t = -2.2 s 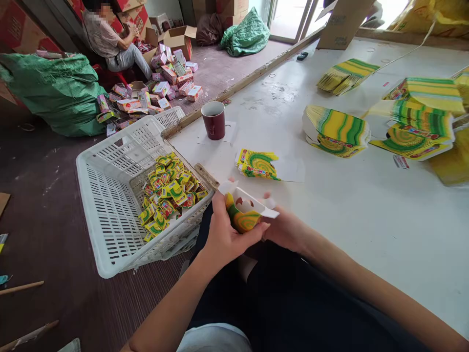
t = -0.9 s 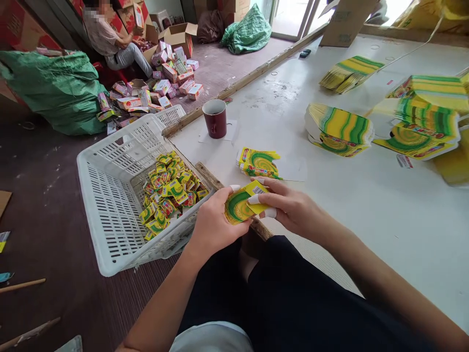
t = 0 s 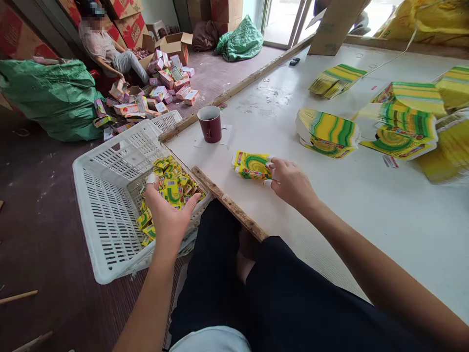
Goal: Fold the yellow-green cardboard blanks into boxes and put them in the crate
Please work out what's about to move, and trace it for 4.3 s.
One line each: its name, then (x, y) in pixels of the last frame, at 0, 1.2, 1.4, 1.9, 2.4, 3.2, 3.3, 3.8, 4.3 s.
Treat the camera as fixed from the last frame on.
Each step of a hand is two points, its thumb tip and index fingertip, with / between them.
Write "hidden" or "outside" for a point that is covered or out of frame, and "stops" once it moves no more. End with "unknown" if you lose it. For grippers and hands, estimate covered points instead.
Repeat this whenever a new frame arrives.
yellow-green cardboard box blank: (254, 165) (233, 197) (237, 200) (229, 197) (237, 204) (240, 207) (237, 207) (238, 210) (237, 213)
left hand: (201, 196)/(164, 175) (228, 195)/(225, 191) (212, 215)/(219, 182) (248, 211)/(225, 186) (253, 216)/(225, 184) (243, 218)/(234, 193) (242, 218)/(232, 196) (248, 222)/(237, 196) (245, 227)/(236, 200)
right hand: (270, 180)/(266, 163) (250, 201)/(248, 201) (264, 192)/(250, 200) (249, 200)/(258, 184) (264, 193)/(249, 209) (247, 208)/(229, 189) (247, 209)/(232, 188) (249, 215)/(242, 211) (251, 222)/(244, 215)

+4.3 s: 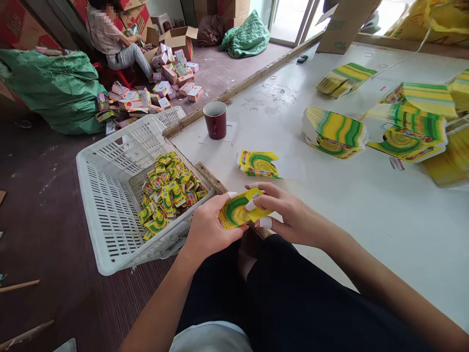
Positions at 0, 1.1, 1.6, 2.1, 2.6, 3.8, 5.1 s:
yellow-green cardboard box blank: (259, 163) (257, 162) (256, 154) (215, 198) (241, 208) (229, 201) (241, 203)
left hand: (248, 224)/(240, 197) (209, 198)/(194, 182) (242, 199)/(232, 182) (195, 196)/(220, 184) (233, 226)/(222, 176) unknown
right hand: (255, 218)/(248, 212) (275, 174)/(270, 161) (266, 180)/(271, 155) (238, 217)/(233, 205) (259, 199)/(249, 207) (269, 190)/(243, 185) (251, 212)/(245, 201)

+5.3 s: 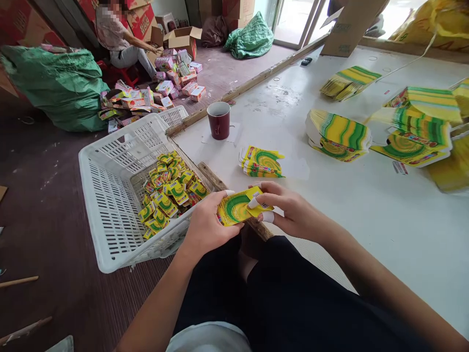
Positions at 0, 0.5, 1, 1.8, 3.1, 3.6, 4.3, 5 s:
yellow-green cardboard box blank: (241, 206) (244, 207) (200, 184) hidden hidden hidden hidden hidden
yellow-green cardboard box blank: (262, 161) (262, 161) (262, 161) (221, 192) (237, 194) (244, 209) (242, 204) (247, 201)
left hand: (242, 221)/(236, 195) (245, 222)/(239, 195) (212, 201)/(187, 180) unknown
right hand: (254, 215)/(250, 209) (257, 219)/(250, 210) (257, 195)/(263, 165) (248, 211)/(242, 178) (257, 204)/(258, 195) (259, 200)/(253, 211) (249, 212)/(233, 195) (262, 212)/(252, 204)

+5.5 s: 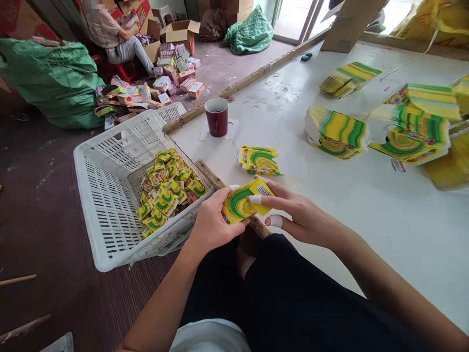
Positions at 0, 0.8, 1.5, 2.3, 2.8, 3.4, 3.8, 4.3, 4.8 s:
yellow-green cardboard box blank: (246, 200) (174, 184) hidden hidden hidden hidden hidden hidden hidden
yellow-green cardboard box blank: (260, 158) (259, 160) (217, 191) (221, 189) (227, 189) (240, 199) (230, 194) (243, 198) (245, 212)
left hand: (248, 220)/(241, 191) (197, 194)/(160, 178) (198, 183)/(217, 170) (182, 196)/(215, 161) (201, 187)/(224, 167) (256, 224)/(238, 182) (247, 203)/(224, 179) (258, 211)/(231, 179) (253, 217)/(243, 194)
right hand: (264, 216)/(248, 199) (275, 173)/(272, 153) (246, 212)/(238, 183) (240, 209)/(248, 182) (233, 210)/(239, 196) (251, 206)/(244, 214) (255, 193)/(263, 180) (262, 194)/(254, 204) (242, 208)/(232, 199)

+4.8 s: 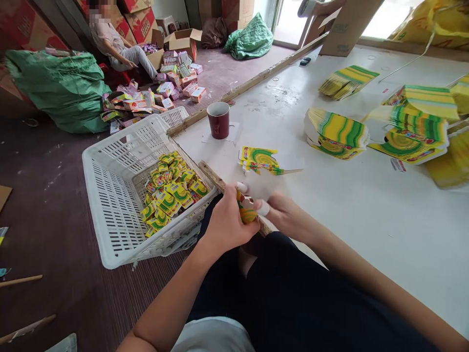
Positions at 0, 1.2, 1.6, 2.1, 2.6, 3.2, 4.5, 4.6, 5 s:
yellow-green cardboard box blank: (246, 207) (177, 178) hidden hidden hidden hidden hidden hidden hidden
yellow-green cardboard box blank: (260, 159) (260, 159) (260, 158) (207, 196) (235, 188) (239, 195) (240, 198) stops
left hand: (254, 215)/(244, 192) (200, 191)/(169, 174) (227, 197)/(213, 183) (172, 177)/(210, 174) (213, 198)/(220, 178) (253, 208)/(231, 179) (244, 210)/(234, 189) (244, 211)/(234, 190) (245, 216)/(237, 192)
right hand: (243, 205)/(233, 197) (269, 175)/(269, 155) (277, 170)/(273, 152) (225, 236)/(221, 198) (258, 186)/(252, 193) (254, 184)/(266, 174) (253, 200)/(237, 184) (254, 204)/(237, 193) (256, 207)/(243, 204)

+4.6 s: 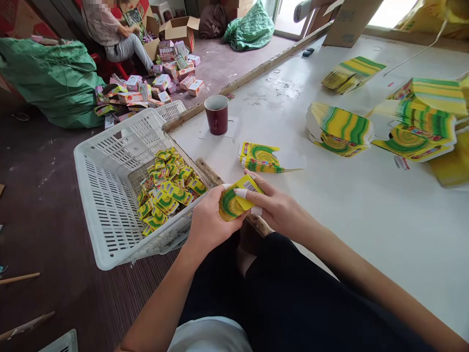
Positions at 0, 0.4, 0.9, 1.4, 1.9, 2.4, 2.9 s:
yellow-green cardboard box blank: (238, 198) (239, 199) (244, 202) (174, 183) hidden hidden hidden
yellow-green cardboard box blank: (260, 157) (260, 157) (260, 157) (259, 157) (251, 157) (219, 189) (236, 190)
left hand: (244, 212)/(233, 189) (245, 217)/(237, 191) (249, 217)/(239, 192) (203, 191)/(163, 170) (236, 196)/(228, 175) (202, 188)/(216, 176) (227, 189)/(234, 183)
right hand: (254, 204)/(237, 192) (257, 207)/(243, 204) (250, 216)/(242, 177) (278, 167)/(272, 150) (259, 176)/(265, 152) (231, 212)/(235, 194) (246, 202)/(250, 197)

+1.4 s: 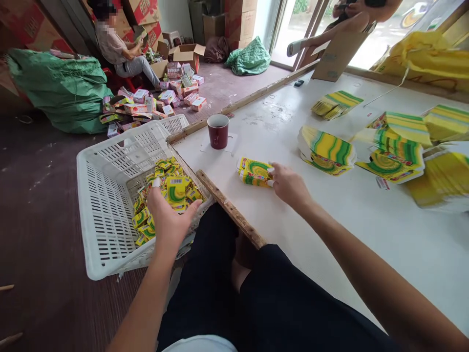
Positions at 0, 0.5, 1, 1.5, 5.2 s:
yellow-green cardboard box blank: (256, 171) (249, 172) (219, 199) (234, 201) (246, 204)
left hand: (202, 201)/(166, 179) (235, 207)/(227, 187) (204, 198)/(216, 187) (226, 200)/(233, 194) (257, 211)/(241, 162)
right hand: (273, 181)/(267, 166) (255, 189)/(262, 167) (229, 221)/(233, 205) (244, 213)/(247, 208) (252, 204)/(244, 213)

